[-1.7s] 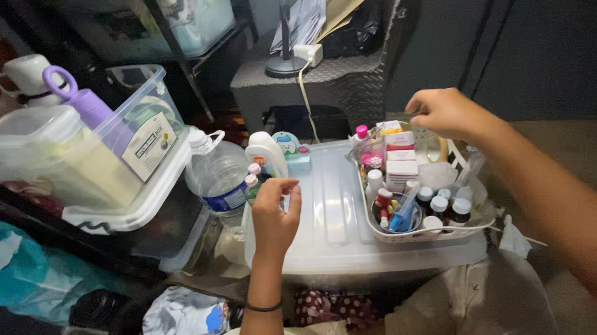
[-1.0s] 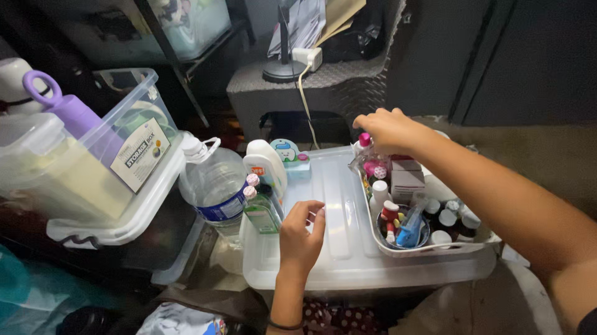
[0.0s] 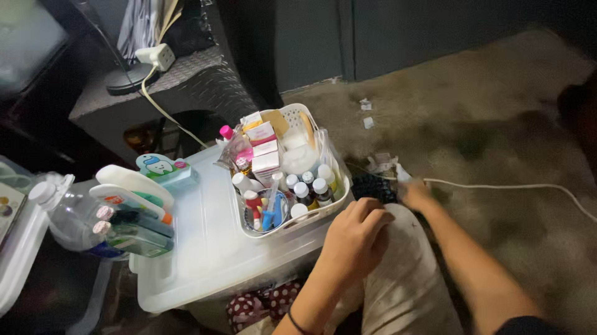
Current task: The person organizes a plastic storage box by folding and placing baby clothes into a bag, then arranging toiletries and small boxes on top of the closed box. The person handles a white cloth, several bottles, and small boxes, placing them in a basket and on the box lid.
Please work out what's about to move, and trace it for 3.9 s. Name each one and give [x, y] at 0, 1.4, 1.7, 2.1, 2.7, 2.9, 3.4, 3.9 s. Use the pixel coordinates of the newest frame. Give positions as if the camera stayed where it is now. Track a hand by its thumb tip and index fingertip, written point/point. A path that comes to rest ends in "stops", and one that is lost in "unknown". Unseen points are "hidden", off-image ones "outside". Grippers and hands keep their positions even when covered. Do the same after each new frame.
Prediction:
white wipe cloth: [403, 175] [283, 237] [275, 242] [248, 257] [222, 277] [180, 295] [131, 334] [131, 311]
left hand: [385, 233]/[386, 218] [219, 234]/[233, 243] [199, 241]/[220, 243] [206, 252]/[215, 250] [179, 306]/[187, 288] [121, 329]/[129, 325] outside outside
right hand: [403, 199]/[402, 186] [288, 212]/[284, 205] [270, 220]/[268, 212] [231, 277]/[230, 250] [198, 279]/[203, 274] [157, 307]/[165, 302] outside [95, 320]/[97, 319]

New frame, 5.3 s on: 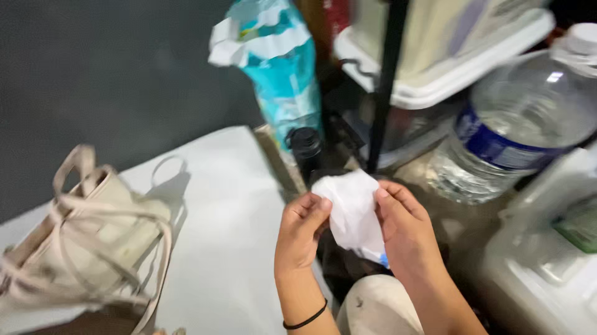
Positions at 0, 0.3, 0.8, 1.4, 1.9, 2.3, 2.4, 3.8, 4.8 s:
white wipe cloth: [353, 212] [282, 208] [274, 231] [310, 202] [293, 201] [289, 202] [291, 199] [278, 199] [284, 194]
left hand: [326, 200]/[327, 209] [272, 201]/[274, 196] [255, 213]/[257, 204] [239, 211]/[238, 211] [301, 200]/[285, 196] [273, 203]/[274, 197] [261, 205]/[264, 200] [235, 248]/[221, 192] [255, 221]/[238, 183]
right hand: [385, 192]/[377, 186] [300, 200]/[308, 182] [277, 217]/[280, 214] [323, 181]/[322, 180] [313, 191]/[308, 190] [312, 186]/[309, 188] [317, 181]/[313, 182] [333, 206]/[323, 160] [320, 209]/[315, 157]

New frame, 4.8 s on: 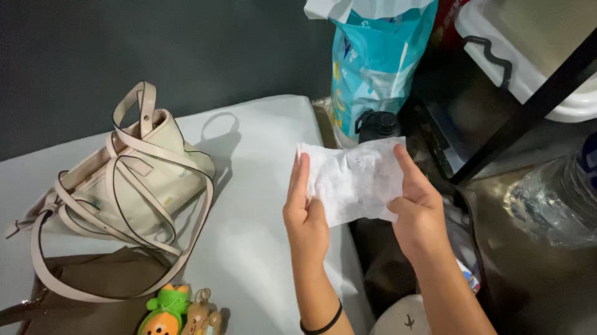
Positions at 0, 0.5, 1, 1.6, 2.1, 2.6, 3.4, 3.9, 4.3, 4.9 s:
white wipe cloth: [353, 181] [368, 188] [355, 188] [359, 200] [372, 215] [375, 191] [389, 212] [435, 259] [501, 254] [480, 261]
left hand: [314, 201]/[307, 156] [353, 191]/[337, 143] [327, 174]/[335, 177] [326, 180]/[332, 184] [351, 185]/[354, 194] [337, 178]/[338, 182] [366, 190]/[359, 194] [444, 235]/[423, 227] [466, 243]/[452, 238] [469, 234]/[444, 211]
right hand: [388, 207]/[395, 149] [377, 187]/[367, 162] [375, 195]/[372, 159] [395, 182]/[407, 158] [386, 192]/[376, 176] [409, 179]/[405, 175] [443, 181]/[438, 169] [472, 233]/[466, 237] [570, 262]/[557, 257] [518, 268]/[542, 257]

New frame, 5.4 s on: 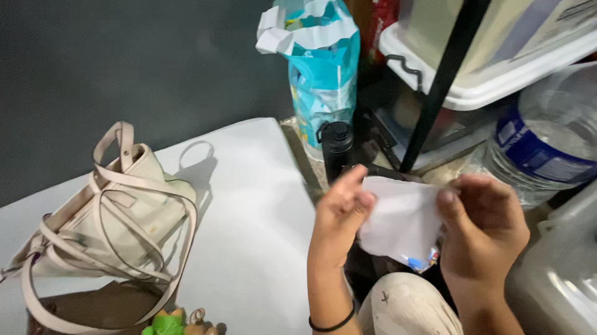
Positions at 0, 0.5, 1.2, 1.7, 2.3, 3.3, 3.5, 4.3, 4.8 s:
white wipe cloth: [399, 219] [379, 219] [508, 256] outside outside hidden hidden hidden hidden
left hand: [370, 196]/[366, 177] [371, 188]/[374, 188] [501, 213]/[484, 225] outside outside outside outside outside unknown
right hand: [444, 194]/[460, 184] [415, 200]/[401, 205] [556, 255]/[533, 256] outside outside unknown

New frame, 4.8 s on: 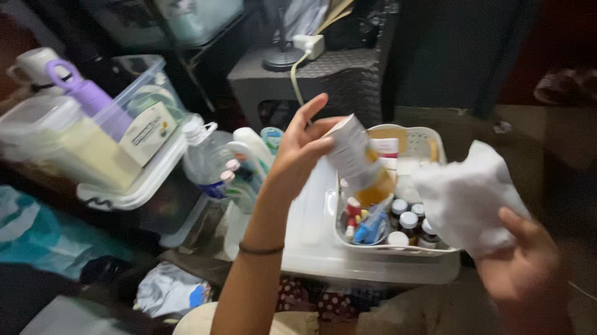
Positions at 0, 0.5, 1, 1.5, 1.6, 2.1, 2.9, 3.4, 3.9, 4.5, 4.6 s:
white wipe cloth: [468, 198] [352, 202] [305, 220] [313, 214] [294, 226] [294, 227] [308, 233] [276, 265] [312, 212] [304, 278] [310, 275]
white and orange vitamin box: [359, 160] [296, 210] [286, 224] [290, 221] [285, 226] [281, 222] [271, 231] [284, 220] [293, 238] [270, 213] [276, 190]
left hand: [332, 142]/[326, 100] [309, 228]/[301, 193] [313, 233]/[291, 206] [306, 229]/[290, 208] [307, 230]/[295, 216] [300, 228]/[291, 203] [236, 210]/[269, 190] [265, 210]/[294, 205] [268, 210]/[300, 211] [271, 205]/[266, 178] [287, 195]/[272, 157]
right hand: [501, 211]/[486, 187] [370, 205]/[349, 175] [308, 235]/[283, 203] [320, 216]/[314, 193] [296, 240]/[285, 207] [302, 223]/[286, 191] [318, 235]/[305, 221] [288, 256]/[281, 233] [317, 225]/[316, 207] [312, 274]/[301, 260] [316, 272]/[307, 259]

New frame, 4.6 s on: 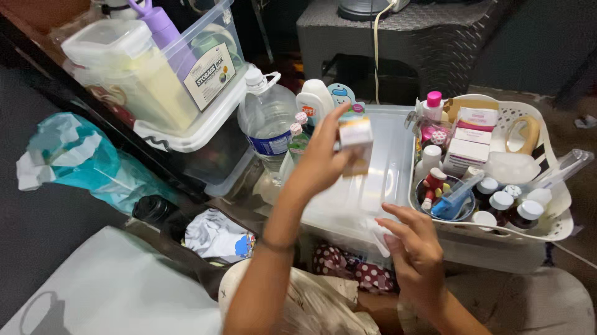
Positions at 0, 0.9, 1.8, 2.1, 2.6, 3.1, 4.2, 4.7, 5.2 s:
white wipe cloth: [381, 237] [405, 234] [513, 236] [508, 238] [392, 245] [389, 255] [397, 252] stops
white and orange vitamin box: [355, 144] [352, 130] [347, 126] stops
white and magenta medicine box: [477, 119] [477, 119] [494, 113] [499, 73] [363, 200] [356, 225] [370, 222] [373, 214] [376, 218]
clear dropper with blue bulb: hidden hidden hidden hidden hidden hidden hidden [360, 209] [367, 166]
left hand: [361, 152]/[349, 110] [348, 114]/[356, 100] [477, 121]/[484, 98] [471, 73]/[460, 33] [365, 214]/[342, 179] [363, 252]/[356, 200] [351, 225]/[364, 217] [360, 211]/[357, 204] [352, 141]/[354, 142]
right hand: [387, 235]/[380, 220] [419, 231]/[415, 212] [545, 233]/[534, 213] [536, 235]/[524, 215] [389, 219]/[385, 191] [393, 223]/[380, 217] [407, 231]/[390, 223] [403, 226]/[388, 218] [402, 226]/[389, 220]

